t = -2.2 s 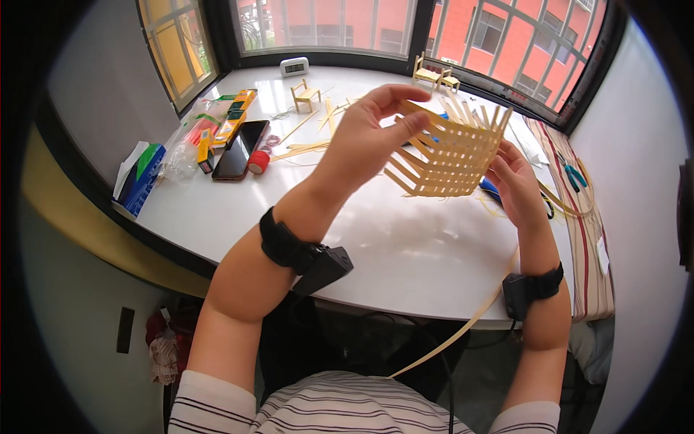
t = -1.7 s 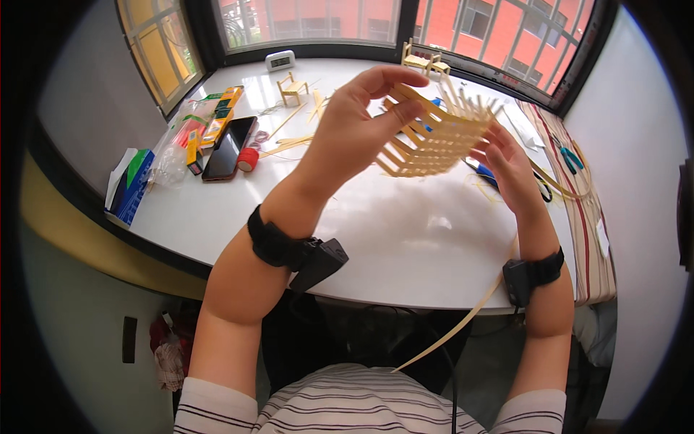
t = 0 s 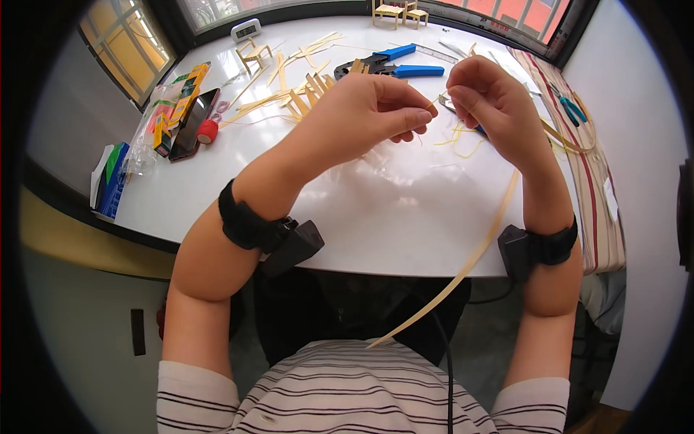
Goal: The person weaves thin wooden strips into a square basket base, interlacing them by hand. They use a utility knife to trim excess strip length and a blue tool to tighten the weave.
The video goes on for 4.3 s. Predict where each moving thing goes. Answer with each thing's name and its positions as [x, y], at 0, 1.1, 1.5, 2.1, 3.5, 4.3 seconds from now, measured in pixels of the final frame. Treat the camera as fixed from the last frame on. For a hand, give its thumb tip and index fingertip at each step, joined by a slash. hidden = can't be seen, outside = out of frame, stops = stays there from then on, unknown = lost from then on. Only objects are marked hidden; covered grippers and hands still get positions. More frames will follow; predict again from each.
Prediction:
woven wooden basket base: [320, 95] [320, 95] [320, 95] [320, 95] [320, 95] [340, 92]
thin yellow thread: [454, 135] [331, 22] [409, 104] [430, 129] [430, 138] [431, 147]
left hand: [429, 121]/[429, 111] [297, 23]/[301, 25] [393, 88]/[397, 81] [406, 106]/[404, 97] [412, 114]/[398, 99] [385, 149]/[371, 134]
right hand: [449, 90]/[450, 89] [489, 89]/[490, 91] [490, 61]/[481, 52] [424, 108]/[420, 109] [422, 108]/[422, 113] [422, 120]/[425, 119]

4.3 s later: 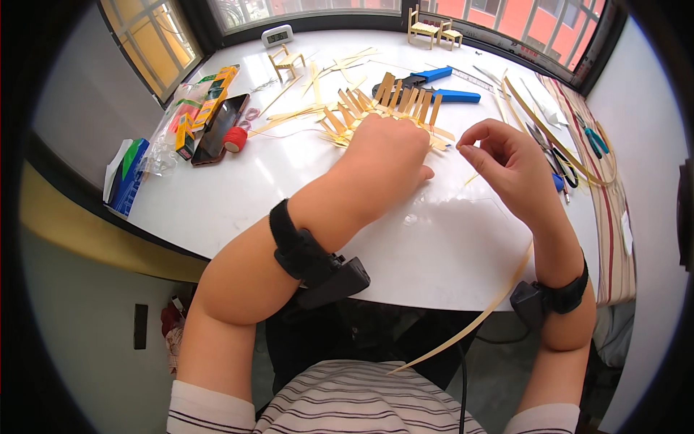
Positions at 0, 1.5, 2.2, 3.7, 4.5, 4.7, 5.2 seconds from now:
woven wooden basket base: [382, 113] [435, 108] [453, 137] [454, 144] [457, 152] [455, 148] [455, 144]
thin yellow thread: [471, 179] [501, 148] [508, 157] [495, 128] [490, 127] stops
left hand: [422, 175]/[408, 159] [431, 113]/[417, 112] [437, 100]/[437, 104] [441, 102]/[440, 108] [448, 109]/[448, 115] [446, 108]/[445, 113] [445, 105]/[444, 111]
right hand: [464, 151]/[466, 149] [507, 115]/[504, 111] [511, 121]/[511, 114] [499, 134]/[502, 126] stops

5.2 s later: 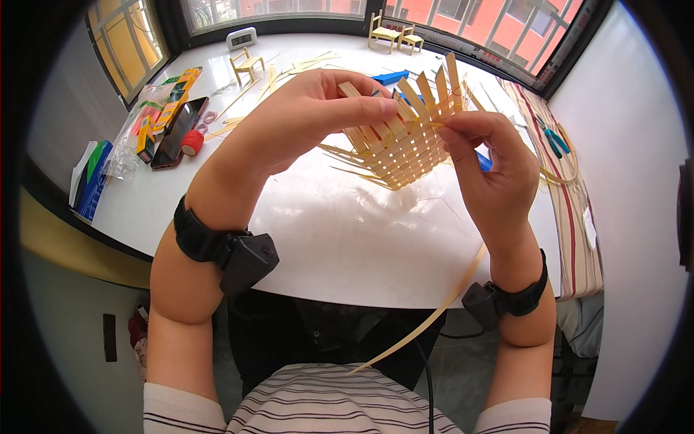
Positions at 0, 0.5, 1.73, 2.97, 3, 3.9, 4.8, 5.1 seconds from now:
woven wooden basket base: [401, 144] [412, 137] [416, 141] [412, 146] [412, 146] [413, 152] [409, 150] [425, 103]
thin yellow thread: [436, 126] [448, 157] [430, 197] stops
left hand: [390, 106]/[390, 112] [390, 113]/[389, 113] [392, 109]/[393, 113] [395, 115]/[395, 118] [396, 116]/[396, 119] [399, 123]/[395, 124] [398, 129]/[393, 126] [405, 142]/[405, 123]
right hand: [444, 130]/[450, 120] [459, 360]/[448, 356] [450, 152]/[461, 148] [443, 150]/[451, 143] [443, 149]/[452, 143] [444, 147]/[456, 143] [440, 145]/[451, 138] [440, 139]/[443, 130]

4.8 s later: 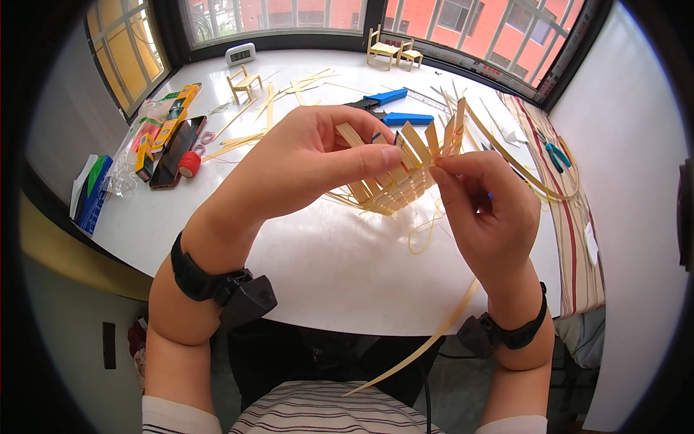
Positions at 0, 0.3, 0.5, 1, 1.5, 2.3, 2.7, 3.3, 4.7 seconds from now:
woven wooden basket base: [403, 180] [421, 130] [401, 106] [382, 108] [383, 120] [350, 200] [337, 221] [338, 221] [348, 219]
thin yellow thread: [423, 232] [425, 231] [418, 223] [414, 235] [410, 247] [413, 250] [439, 193] [436, 199] [405, 107]
left hand: [392, 160]/[388, 155] [399, 172]/[399, 152] [388, 164]/[399, 147] [413, 217]/[413, 178] [382, 166]/[390, 152] [364, 157]/[354, 151] [347, 191]/[339, 188] [348, 194]/[339, 191] [355, 198]/[347, 193]
right hand: [436, 174]/[447, 167] [436, 166]/[440, 157] [442, 160]/[429, 151] [453, 144]/[427, 158] [433, 155]/[409, 173] [397, 177]/[386, 200] [410, 247]/[416, 246] [416, 256]/[419, 252] [431, 79]/[428, 93]

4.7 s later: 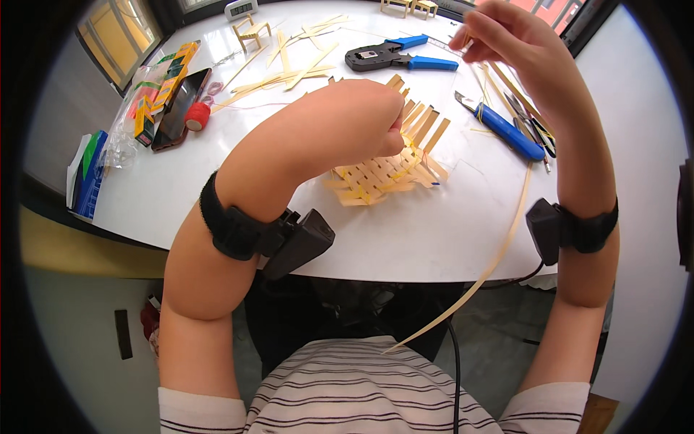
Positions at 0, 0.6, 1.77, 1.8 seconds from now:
woven wooden basket base: [382, 161] [376, 163] [369, 168] [369, 168]
thin yellow thread: [442, 46] [464, 117] [394, 138] [394, 138]
left hand: [388, 137]/[379, 133] [382, 137]/[376, 132] [371, 140]/[364, 134] [371, 140]/[364, 134]
right hand: [472, 21]/[464, 35] [357, 61]/[352, 54] [405, 146]/[412, 142] [404, 146]/[411, 141]

